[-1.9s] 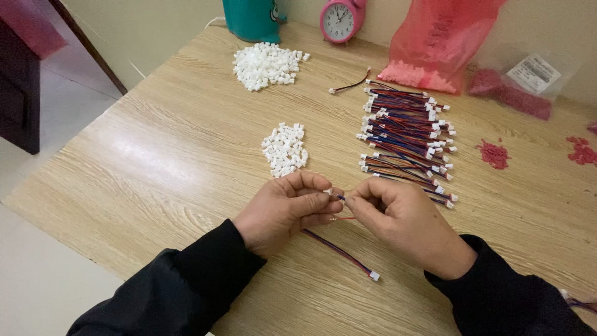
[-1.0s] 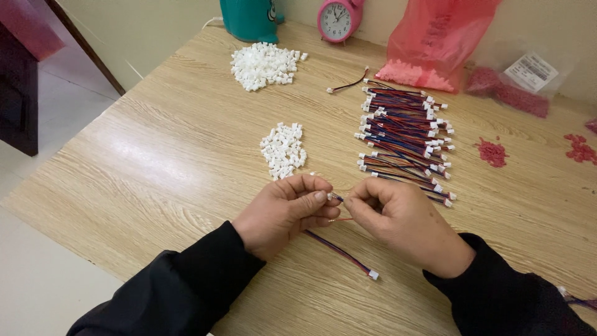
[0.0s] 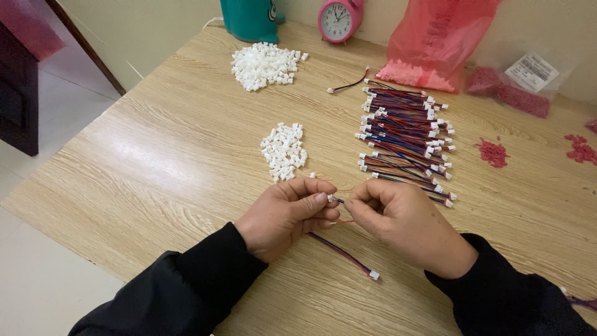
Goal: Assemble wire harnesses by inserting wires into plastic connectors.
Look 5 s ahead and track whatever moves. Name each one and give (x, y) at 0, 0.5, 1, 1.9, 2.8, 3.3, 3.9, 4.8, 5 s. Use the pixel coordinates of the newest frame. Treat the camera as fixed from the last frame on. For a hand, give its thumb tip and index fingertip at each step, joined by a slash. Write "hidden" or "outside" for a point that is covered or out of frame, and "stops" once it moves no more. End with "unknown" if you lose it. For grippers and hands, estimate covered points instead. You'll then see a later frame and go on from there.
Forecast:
right hand: (351, 204)/(348, 210) (349, 210)/(349, 211) (346, 205)/(347, 210) (345, 206)/(348, 211) (350, 192)/(359, 202) (351, 192)/(359, 203) (348, 194)/(355, 200) (352, 190)/(360, 202) (347, 194)/(358, 204)

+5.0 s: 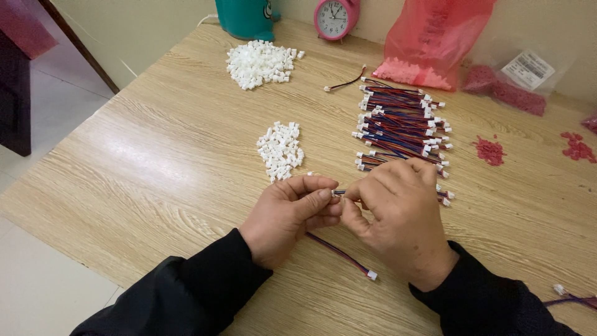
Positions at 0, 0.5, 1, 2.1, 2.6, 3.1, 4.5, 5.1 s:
short multicolored wire harness: (347, 193) (345, 194) (342, 195) (395, 166) hidden hidden hidden hidden
short multicolored wire harness: (339, 251) (339, 251) (339, 251) (345, 229) (342, 203) (345, 206) (341, 206) (337, 199)
left hand: (328, 194)/(332, 187) (330, 193)/(332, 188) (333, 194)/(335, 191) (328, 220)/(318, 218) (324, 205)/(318, 179) (334, 211)/(346, 209) (331, 205)/(332, 212) (324, 194)/(326, 203)
right hand: (344, 194)/(355, 204) (342, 197)/(351, 206) (340, 197)/(347, 203) (389, 168)/(394, 160) (354, 206)/(345, 200) (352, 213)/(339, 202) (344, 210)/(346, 216) (349, 205)/(344, 207)

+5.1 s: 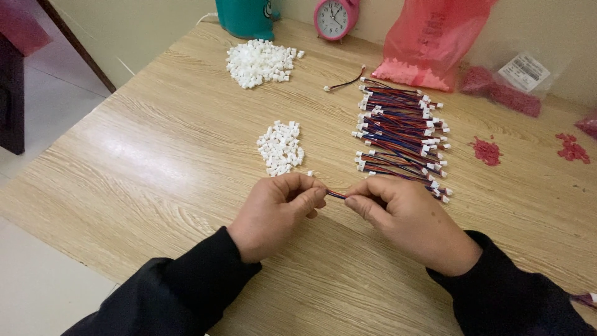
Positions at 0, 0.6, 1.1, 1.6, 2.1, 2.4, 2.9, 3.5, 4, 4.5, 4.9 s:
short multicolored wire harness: (337, 195) (342, 199) (343, 205) (342, 206) (347, 198) (348, 201) (350, 202) (351, 203) (354, 207) (349, 201) (347, 200)
small white plastic connector: (310, 174) (310, 174) (310, 174) (310, 174) (326, 192) (325, 193) (329, 199) (331, 199) (333, 203) (334, 198) (335, 198)
left hand: (323, 191)/(326, 199) (333, 200)/(333, 197) (296, 178)/(296, 167) (313, 180)/(301, 174) (325, 195)/(327, 184) (320, 194)/(327, 190) (323, 197)/(335, 196) (324, 197)/(336, 196) (328, 201)/(339, 200) (328, 193)/(338, 189) (334, 199)/(334, 193)
right hand: (349, 201)/(344, 204) (343, 203)/(338, 197) (343, 205)/(341, 213) (340, 207)/(344, 219) (349, 199)/(350, 211) stops

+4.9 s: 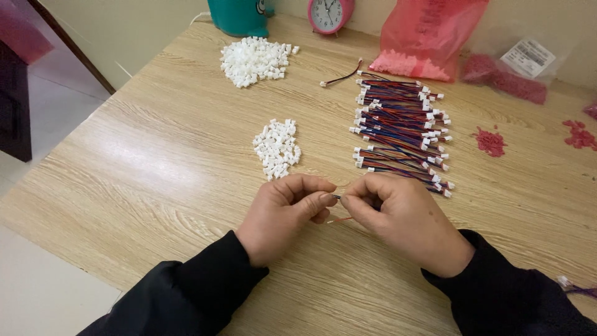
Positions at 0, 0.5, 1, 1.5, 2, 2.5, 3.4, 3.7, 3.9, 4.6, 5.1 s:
left hand: (331, 197)/(332, 191) (317, 185)/(319, 180) (331, 196)/(331, 200) (329, 194)/(331, 197) (331, 192)/(331, 195) (329, 190)/(329, 193) (321, 190)/(330, 182) (323, 192)/(331, 184) (324, 194)/(332, 186) (327, 194)/(335, 186) (327, 198)/(336, 190)
right hand: (347, 200)/(350, 213) (346, 196)/(344, 206) (345, 194)/(347, 206) (342, 197)/(344, 204) (343, 196)/(350, 210) (341, 199)/(338, 199) (344, 194)/(343, 197) (347, 199)/(346, 200) stops

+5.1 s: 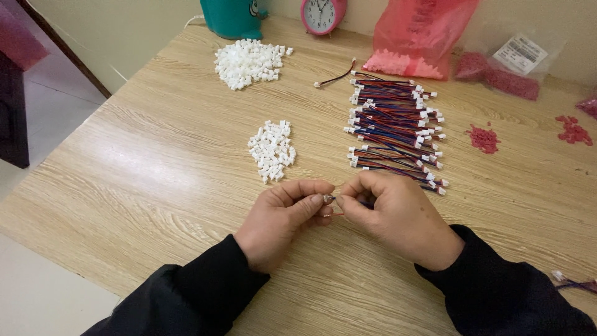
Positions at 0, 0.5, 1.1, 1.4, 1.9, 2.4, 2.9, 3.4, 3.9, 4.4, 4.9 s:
small white plastic connector: (327, 198) (329, 202) (328, 201) (330, 200) (328, 198) (329, 199) (331, 203) (314, 185) (315, 192) (319, 191) (320, 191)
left hand: (322, 198)/(331, 189) (323, 201)/(331, 191) (324, 197)/(328, 191) (325, 199)/(329, 192) (325, 198)/(326, 187) (323, 197)/(328, 196) (327, 201)/(330, 201) (310, 181)/(315, 181) (309, 186)/(314, 185) (314, 190)/(312, 182) (315, 190)/(314, 181)
right hand: (339, 202)/(343, 202) (341, 205)/(345, 206) (339, 206)/(340, 208) (341, 207)/(342, 207) (340, 200)/(338, 202) (340, 204)/(340, 205) (334, 204)/(335, 207) (329, 203)/(324, 203) (331, 202)/(326, 194) (336, 197)/(341, 201) (338, 196)/(346, 204)

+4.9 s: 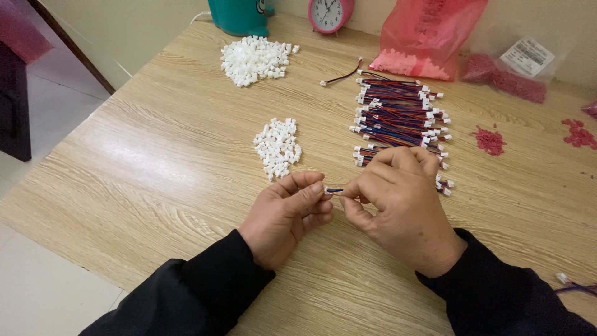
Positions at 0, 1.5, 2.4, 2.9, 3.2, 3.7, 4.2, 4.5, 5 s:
short multicolored wire harness: (347, 191) (385, 183) (405, 179) stops
small white plastic connector: (326, 189) (369, 187) (388, 181) stops
short multicolored wire harness: (580, 288) (580, 288) (535, 267) (463, 236) (456, 242) (470, 251) (432, 237) (424, 233) (418, 235)
short multicolored wire harness: hidden (551, 282) (496, 252) (437, 242) (429, 230) (421, 222) (431, 267) stops
left hand: (320, 189)/(320, 180) (321, 226)/(331, 211) (357, 260)/(374, 237) (362, 301)/(378, 247) (422, 259)/(407, 202) (393, 220)/(393, 212) (454, 238)/(458, 233) (427, 246)/(436, 241) (383, 235)/(389, 231)
right hand: (345, 195)/(352, 203) (377, 184)/(381, 178) (532, 268)/(537, 270) (474, 243)/(475, 236) (461, 239)/(464, 227) (479, 244)/(505, 207) (451, 246)/(456, 215) (444, 226)/(439, 222) (465, 246)/(484, 224)

